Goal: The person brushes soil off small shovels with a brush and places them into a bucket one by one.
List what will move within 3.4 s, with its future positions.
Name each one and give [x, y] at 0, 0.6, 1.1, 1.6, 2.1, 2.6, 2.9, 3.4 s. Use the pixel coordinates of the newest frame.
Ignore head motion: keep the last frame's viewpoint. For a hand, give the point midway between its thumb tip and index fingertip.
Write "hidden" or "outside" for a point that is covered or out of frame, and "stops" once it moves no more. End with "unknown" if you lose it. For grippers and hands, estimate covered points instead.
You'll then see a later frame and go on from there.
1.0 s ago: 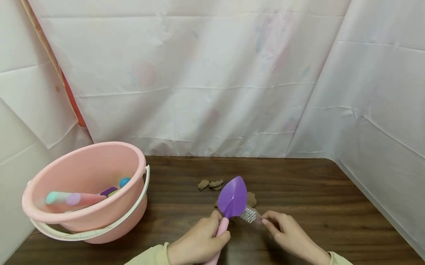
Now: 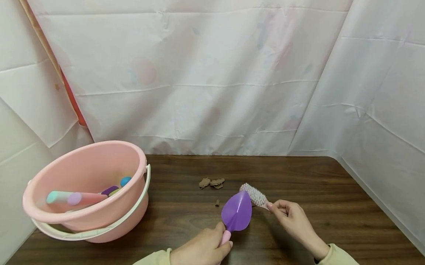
purple shovel with pink handle: [232, 223] [231, 213] [232, 219] [228, 220] [209, 208] [180, 191] [165, 182] [136, 171]
pink brush with white bristles: [262, 202] [246, 227] [259, 206] [259, 199] stops
left hand: [223, 245] [227, 231] [223, 241] [218, 242] [201, 226] [171, 209] [154, 198] [124, 183]
right hand: [263, 210] [248, 233] [258, 214] [261, 210] stops

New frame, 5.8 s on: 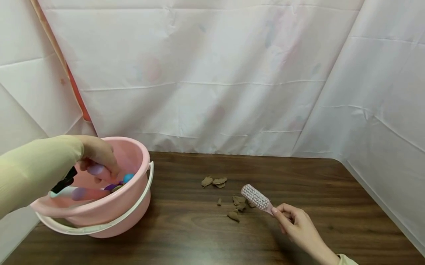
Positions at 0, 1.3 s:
purple shovel with pink handle: [108, 177] [103, 184]

